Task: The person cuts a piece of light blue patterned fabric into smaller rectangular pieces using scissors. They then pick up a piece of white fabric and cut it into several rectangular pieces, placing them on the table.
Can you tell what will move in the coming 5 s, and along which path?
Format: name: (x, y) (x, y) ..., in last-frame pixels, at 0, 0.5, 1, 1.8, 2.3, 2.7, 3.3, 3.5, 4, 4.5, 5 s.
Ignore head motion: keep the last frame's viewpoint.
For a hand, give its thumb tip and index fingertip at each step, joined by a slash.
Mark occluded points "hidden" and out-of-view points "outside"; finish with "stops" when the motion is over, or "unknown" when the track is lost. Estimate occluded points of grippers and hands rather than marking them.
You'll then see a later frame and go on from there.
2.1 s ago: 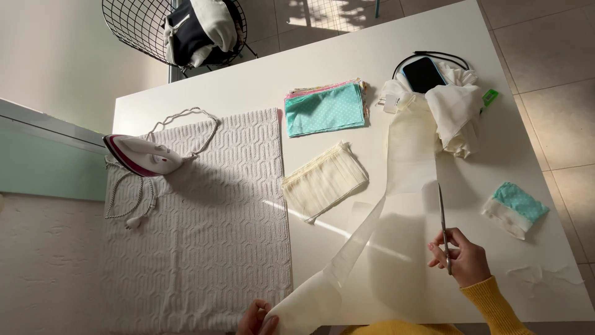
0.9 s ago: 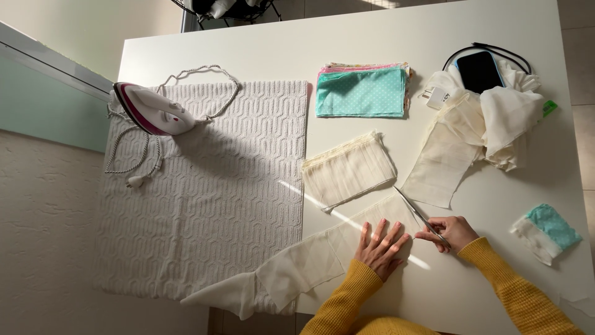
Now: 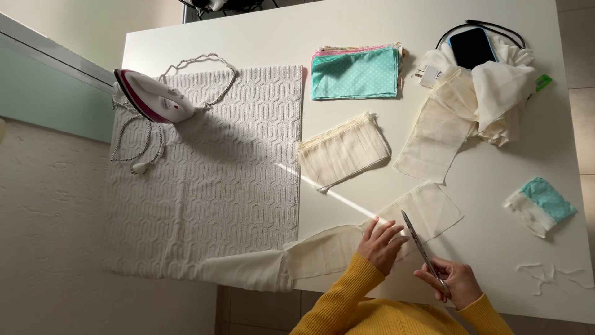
metal scissors: (425, 257) (382, 268) (375, 259) (460, 209) (457, 181) (379, 260) (384, 245) (382, 242) (475, 184) (443, 170) (387, 196)
sheer white fabric strip: (325, 249) (292, 264) (286, 259) (359, 266) (306, 258) (295, 261) (296, 261) (343, 269) (430, 242) (410, 223) (382, 217)
white fabric rectangle: hidden (402, 217) (402, 217) (402, 217) (402, 217) (402, 217) (402, 217) (402, 217) (402, 217) (402, 217) (380, 214)
left hand: (398, 248)/(405, 234) (356, 235)/(354, 234) (355, 230)/(354, 230) (343, 260)/(342, 258) (349, 230)/(345, 229) (351, 229)/(347, 228) (351, 239)/(351, 237) (363, 261)/(360, 249) (391, 250)/(391, 249) (370, 228)/(360, 222) (367, 223)/(357, 218)
right hand: (418, 272)/(427, 275) (375, 281)/(383, 287) (365, 272)/(375, 277) (438, 227)/(451, 225) (437, 196)/(459, 189) (377, 274)/(384, 281) (363, 260)/(374, 254) (366, 258)/(375, 250) (458, 206)/(474, 200) (433, 193)/(450, 183) (397, 214)/(395, 201)

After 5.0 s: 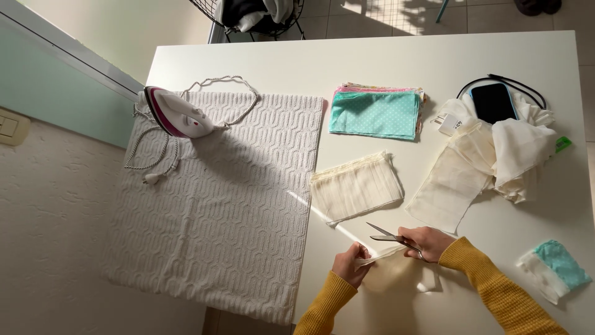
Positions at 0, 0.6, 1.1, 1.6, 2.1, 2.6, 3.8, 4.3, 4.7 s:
metal scissors: (397, 238) (395, 140) (429, 203) (441, 216) (418, 261) (403, 295) (408, 274) (395, 254) (406, 258)
sheer white fabric strip: (390, 261) (361, 183) (363, 188) (368, 189) (362, 184) hidden hidden hidden hidden
white fabric rectangle: (390, 261) (360, 178) hidden hidden hidden hidden hidden hidden hidden
sheer white fabric strip: (448, 191) (448, 191) (448, 191) (448, 191) (448, 191) (455, 222) (318, 261) stops
left hand: (374, 265)/(365, 258) (334, 188)/(323, 172) (341, 187)/(330, 175) (349, 183)/(342, 178) (380, 205)/(377, 178) (435, 248)/(430, 242) (376, 290)/(371, 259) (373, 285)/(369, 256) (378, 289)/(373, 259)
right hand: (406, 259)/(406, 245) (389, 164)/(399, 152) (418, 212)/(429, 205) (432, 224)/(441, 217) (422, 266)/(423, 253) (398, 324)/(402, 322) (402, 286)/(409, 293) (387, 266)/(396, 274) (394, 271)/(406, 278)

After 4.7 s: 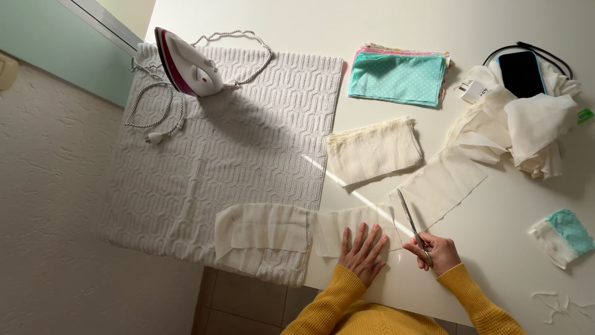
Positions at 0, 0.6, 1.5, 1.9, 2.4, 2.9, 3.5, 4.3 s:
metal scissors: (416, 234) (453, 303) (381, 294) (411, 268) (542, 300) (514, 264) (420, 310) (378, 295)
sheer white fabric strip: (325, 233) (357, 263) (292, 257) (338, 281) (421, 301) (424, 289) (366, 266) (348, 283)
left hand: (386, 263)/(384, 234) (427, 292)/(439, 277) (347, 256)/(345, 255) (346, 272)/(351, 269) (375, 307)/(369, 306) (379, 292)/(373, 292) (373, 264)/(365, 256) (365, 265)/(364, 264)
right hand: (404, 247)/(415, 254) (437, 312)/(441, 313) (365, 303)/(372, 309) (371, 287)/(388, 280) (493, 308)/(514, 309) (484, 275)/(505, 273) (417, 324)/(420, 326) (367, 309)/(373, 314)

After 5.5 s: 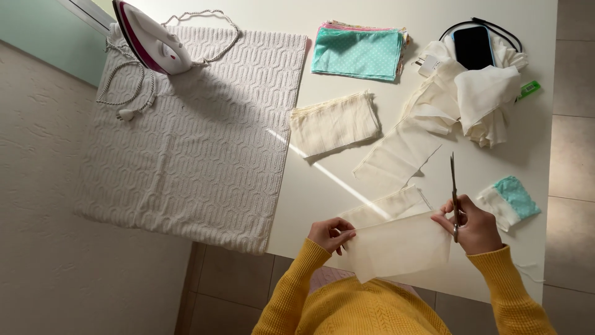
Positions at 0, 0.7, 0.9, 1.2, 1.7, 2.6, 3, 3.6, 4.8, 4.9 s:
metal scissors: (455, 200) (435, 179) (421, 187) (374, 192) (393, 104) (388, 195) (421, 231) (426, 239) (430, 203) (424, 188)
sheer white fabric strip: (398, 246) (391, 230) (392, 228) (373, 226) (338, 150) (336, 130) (336, 130) hidden hidden hidden
white fabric rectangle: (390, 206) (390, 206) (393, 225) (373, 221) (332, 137) hidden hidden hidden hidden hidden
sheer white fabric strip: (398, 156) (398, 156) (398, 156) (398, 156) (398, 156) (398, 156) (384, 186) (303, 188) (282, 201) (283, 203)
left hand: (354, 235)/(354, 232) (356, 231)/(346, 218) (361, 229)/(349, 219) (351, 222)/(344, 217) (314, 148)/(314, 137) (345, 149)/(349, 119) (382, 186)/(373, 160) (230, 231)/(232, 220) (352, 237)/(355, 205) (358, 235)/(359, 204)
right hand: (433, 218)/(448, 212) (422, 200)/(439, 192) (403, 207)/(415, 186) (379, 219)/(380, 201) (379, 125)/(388, 115) (378, 204)/(383, 194) (401, 233)/(407, 238) (408, 248)/(416, 247) (421, 215)/(427, 218) (415, 200)/(423, 204)

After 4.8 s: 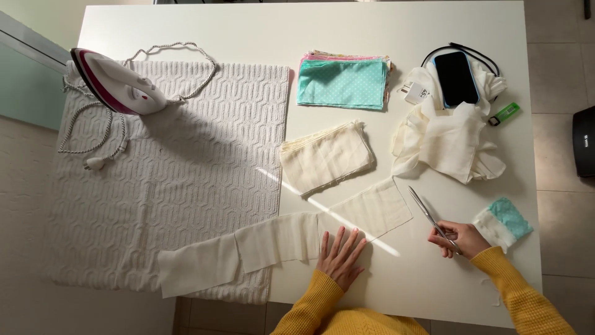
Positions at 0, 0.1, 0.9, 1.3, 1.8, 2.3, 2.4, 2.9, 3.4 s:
metal scissors: (435, 224) (427, 209) (450, 215) (441, 266) (372, 268) (378, 253) (395, 251) (358, 287) (323, 271)
sheer white fabric strip: (284, 238) (285, 240) (293, 241) (319, 255) (283, 263) (278, 259) (290, 260) (314, 253) (295, 253)
left hand: (363, 269)/(363, 238) (368, 267)/(367, 236) (410, 254)/(406, 222) (412, 257)/(415, 229) (329, 270)/(329, 243) (339, 271)/(341, 244) (354, 273)/(354, 243) (304, 244)/(305, 234) (291, 242)/(285, 233)
right hand: (429, 237)/(434, 239) (421, 223)/(428, 225) (442, 233)/(449, 235) (429, 282)/(434, 285) (362, 280)/(370, 286) (366, 266)/(374, 272) (380, 263)/(386, 268) (352, 302)/(358, 305) (313, 282)/(319, 288)

